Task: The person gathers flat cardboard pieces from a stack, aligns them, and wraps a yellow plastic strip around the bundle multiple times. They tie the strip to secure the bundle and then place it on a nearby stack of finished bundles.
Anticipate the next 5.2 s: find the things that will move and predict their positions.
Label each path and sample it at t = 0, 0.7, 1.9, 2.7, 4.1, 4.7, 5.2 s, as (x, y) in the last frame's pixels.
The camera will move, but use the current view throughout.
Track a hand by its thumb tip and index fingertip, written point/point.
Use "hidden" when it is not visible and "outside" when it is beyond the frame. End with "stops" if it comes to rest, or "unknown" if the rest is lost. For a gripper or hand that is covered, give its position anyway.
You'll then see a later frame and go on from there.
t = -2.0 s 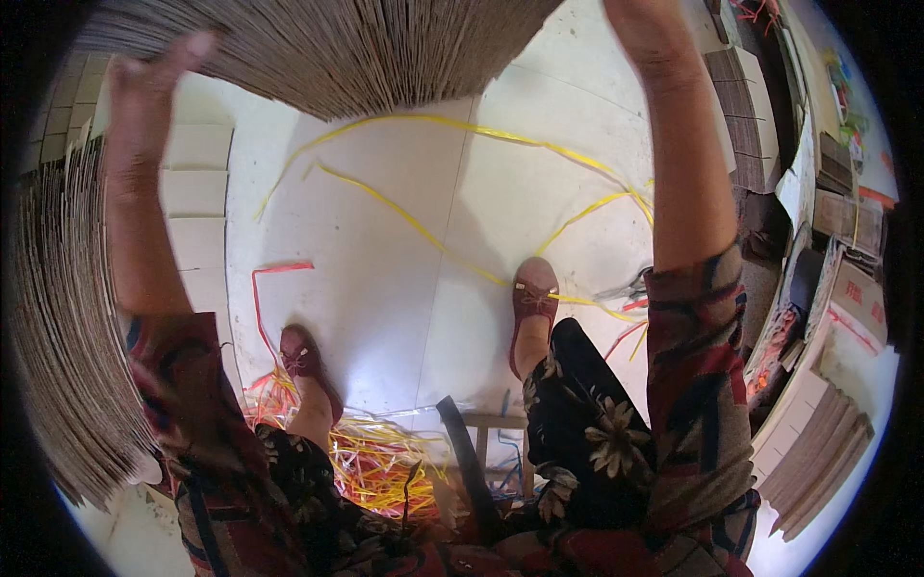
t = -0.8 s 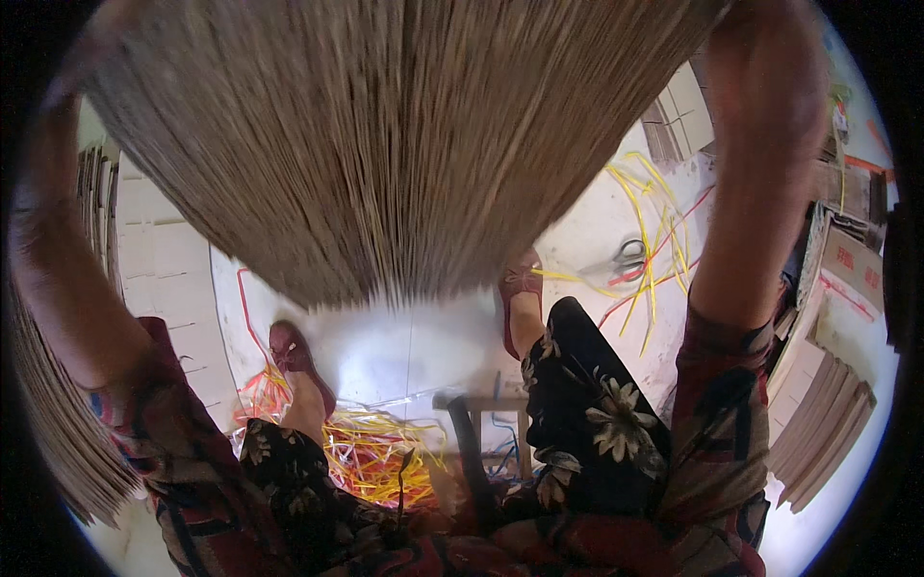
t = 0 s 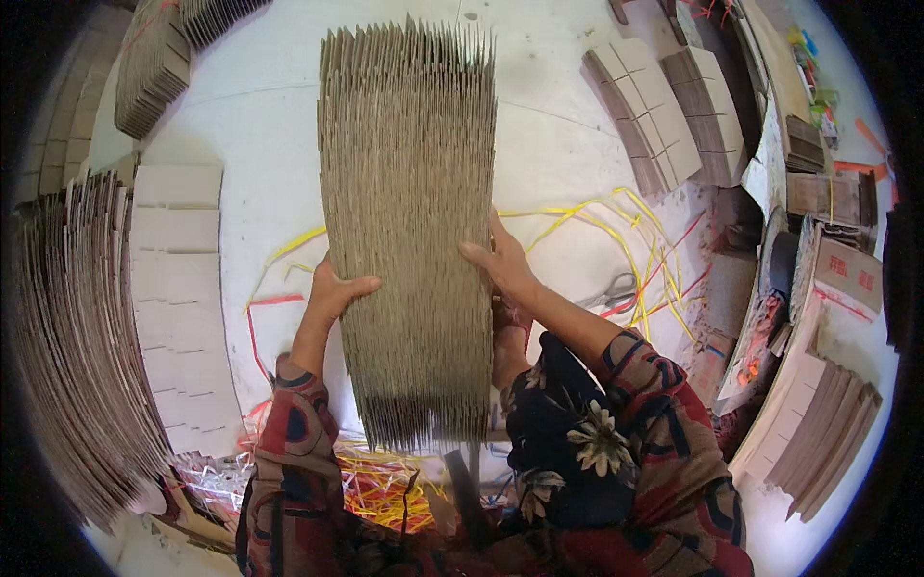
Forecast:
bundle of flat brown cardboard pieces: (411, 238) (421, 227) (412, 235) (417, 233) (430, 222) stops
left hand: (377, 282)/(358, 244) (379, 281)/(317, 234) (373, 284)/(300, 227) (373, 285)/(304, 228) (408, 295)/(330, 232) (412, 298)/(329, 236) unknown
right hand: (465, 248)/(488, 206) (413, 221)/(401, 183) (419, 229)/(419, 222) (419, 238)/(392, 222) (501, 62)/(523, 75) (500, 65)/(501, 61) (487, 61)/(494, 52)

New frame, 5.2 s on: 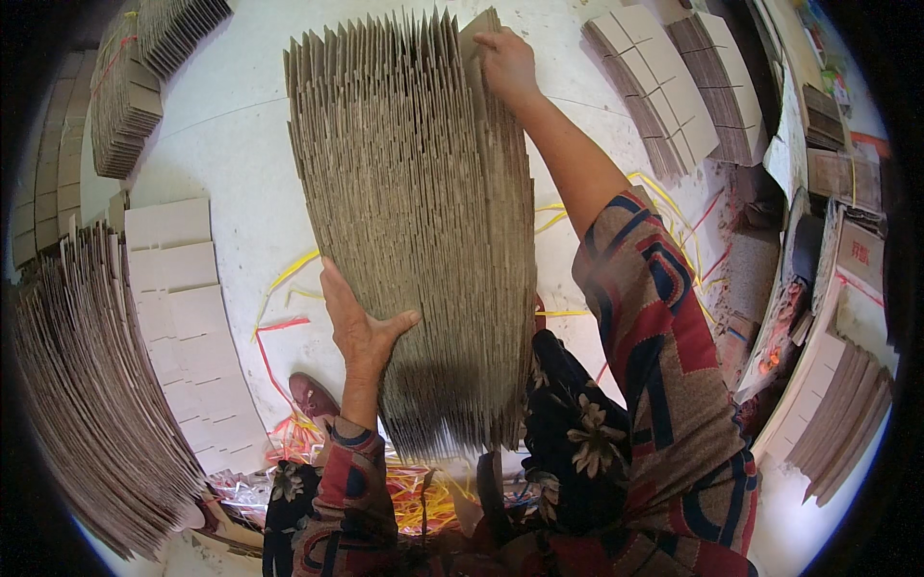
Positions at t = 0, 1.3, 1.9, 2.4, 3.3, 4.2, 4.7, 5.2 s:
right hand: (469, 47)/(476, 36) (430, 55)/(438, 47) (408, 63)/(424, 50) (400, 59)/(405, 12) (389, 64)/(342, 55) (361, 67)/(306, 72) (369, 75)/(346, 70) (481, 131)/(494, 65)

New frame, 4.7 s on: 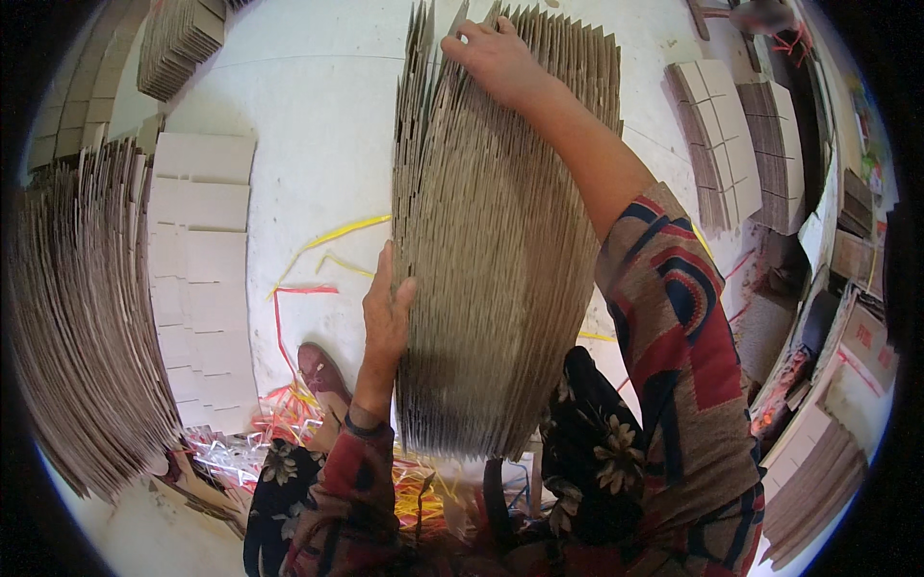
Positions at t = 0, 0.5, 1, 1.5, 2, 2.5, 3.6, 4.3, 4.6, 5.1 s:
bundle of flat brown cardboard pieces: (494, 234) (485, 241) (461, 244) (465, 256) (485, 258) (452, 255) (485, 254) (498, 257) (491, 256) (521, 278)
yellow plastic strip: (361, 224) (361, 224) (361, 224) (361, 224) (361, 224) (344, 234) (435, 265) (527, 262) (528, 257) (512, 264)
left hand: (410, 279)/(388, 245) (413, 277)/(388, 241) (399, 279)/(387, 243) (429, 311)/(411, 273) (439, 307)/(409, 263) (344, 221)/(347, 234) (568, 288)/(582, 265) (559, 266)/(574, 261) (573, 258)/(579, 249) (508, 268)/(484, 215)
right hand: (474, 56)/(450, 44) (580, 144)/(615, 87) (506, 271)/(545, 222) (520, 297)/(553, 259) (420, 347)/(382, 294) (424, 335)/(410, 292) (407, 325)/(379, 298) (548, 288)/(572, 255) (546, 284)/(566, 253) (498, 268)/(481, 280)

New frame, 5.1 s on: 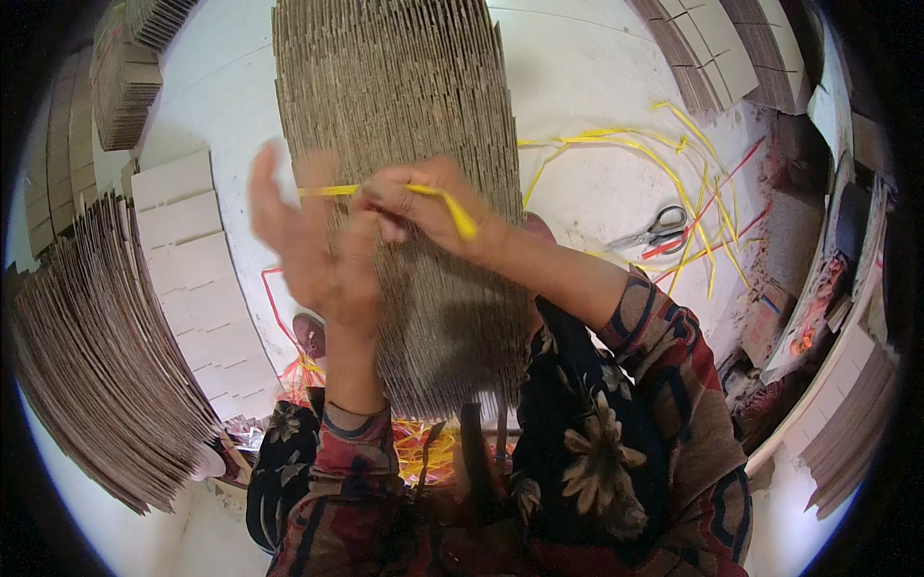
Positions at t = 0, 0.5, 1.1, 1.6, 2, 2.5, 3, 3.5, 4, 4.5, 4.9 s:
bundle of flat brown cardboard pieces: (411, 202) (420, 204) (394, 186) (407, 171) (412, 173) (425, 172) (418, 175) (421, 219) stops
yellow plastic strip: (339, 190) (326, 208) (346, 192) (359, 181) (395, 180) (384, 179) (395, 182) (371, 187) (373, 198) (455, 164) (353, 179)
left hand: (370, 195)/(315, 151) (332, 215)/(300, 203) (425, 211)/(440, 174) (466, 157)/(465, 150) (498, 175)/(507, 168) (501, 171)/(506, 163) (503, 168)/(506, 160) (489, 169)/(494, 156) (476, 164)/(478, 173) (427, 169)/(414, 164) (482, 151)/(469, 168)
right hand: (372, 197)/(371, 215) (341, 256)/(346, 252) (521, 154)/(508, 205) (505, 227)/(513, 213) (497, 216)/(503, 212) (534, 168)/(530, 166) (567, 153)/(575, 152) (573, 142)/(560, 145) (516, 189)/(488, 169) (521, 169)/(522, 177) (544, 113)/(538, 143)

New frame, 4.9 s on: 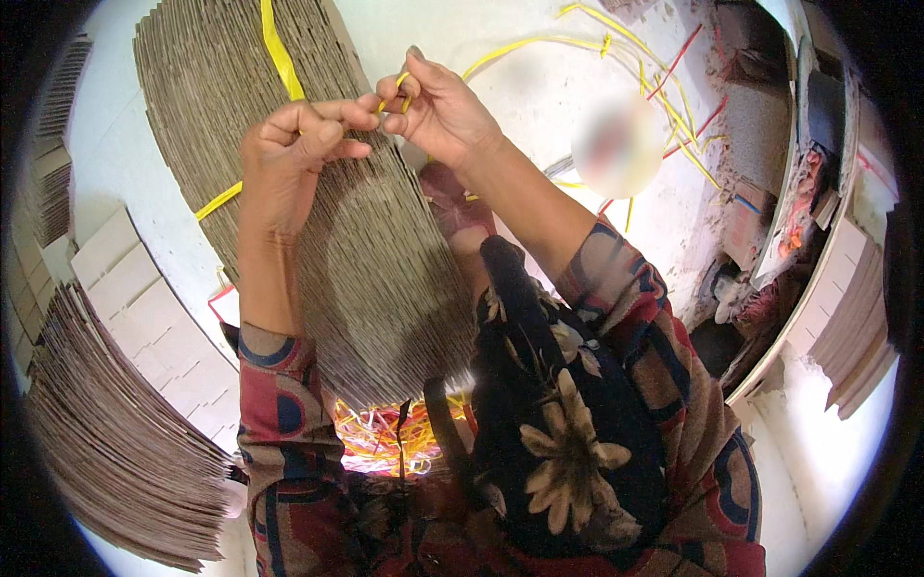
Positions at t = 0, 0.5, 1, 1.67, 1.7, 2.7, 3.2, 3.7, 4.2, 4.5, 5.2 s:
yellow plastic strip: (231, 193) (333, 142) (336, 141) (331, 142) (333, 143) (227, 193) (329, 137) (359, 109) (357, 119) (262, 69) (262, 69)
left hand: (334, 118)/(328, 141) (301, 130)/(297, 166) (309, 127)/(303, 157) (292, 120)/(295, 154) (290, 119)/(293, 153) (394, 104)/(404, 48) (313, 125)/(320, 108) (344, 116)/(352, 95) (329, 121)/(323, 118) (211, 181)/(165, 161) (259, 276)/(263, 241)
right hand: (412, 49)/(414, 84) (399, 41)/(407, 66) (384, 107)/(379, 115) (353, 82)/(384, 103) (353, 81)/(384, 102) (374, 108)/(367, 104) (367, 133)/(364, 130) (360, 115)/(366, 98) (386, 88)/(402, 126) (464, 88)/(443, 84) (378, 234)/(398, 140)

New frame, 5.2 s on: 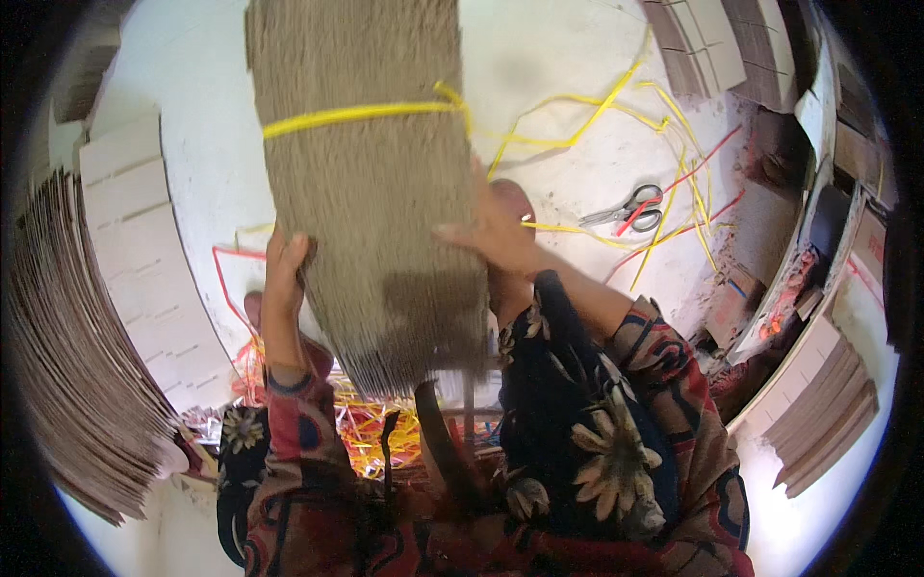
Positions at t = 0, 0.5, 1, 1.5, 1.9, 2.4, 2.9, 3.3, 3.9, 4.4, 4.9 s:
bundle of flat brown cardboard pieces: (375, 180) (379, 141) (349, 155) (356, 150) (371, 142) (378, 131) (393, 141) (401, 137) (414, 132) (415, 129) (413, 139)
yellow plastic strip: (502, 147) (502, 147) (294, 183) (289, 180) (237, 191) (347, 167) (438, 121) (336, 156) (322, 156) (317, 160) (363, 155)
left hand: (300, 230)/(304, 199) (302, 244)/(315, 226) (277, 183)/(282, 203) (266, 169)/(268, 164) (169, 200)/(173, 191) (421, 163)/(427, 141) (371, 130)/(381, 111) (476, 167)/(494, 155) (466, 158)/(470, 153) (453, 166)/(461, 158) (470, 147)/(480, 135)
right hand: (440, 229)/(477, 150) (388, 199)/(367, 115) (337, 272)/(320, 238) (343, 268)/(334, 243) (347, 269)/(335, 245) (341, 265)/(312, 243) (488, 222)/(498, 170) (498, 203)/(496, 170) (525, 175)/(527, 164) (527, 122)/(530, 121) (538, 98)/(531, 50)

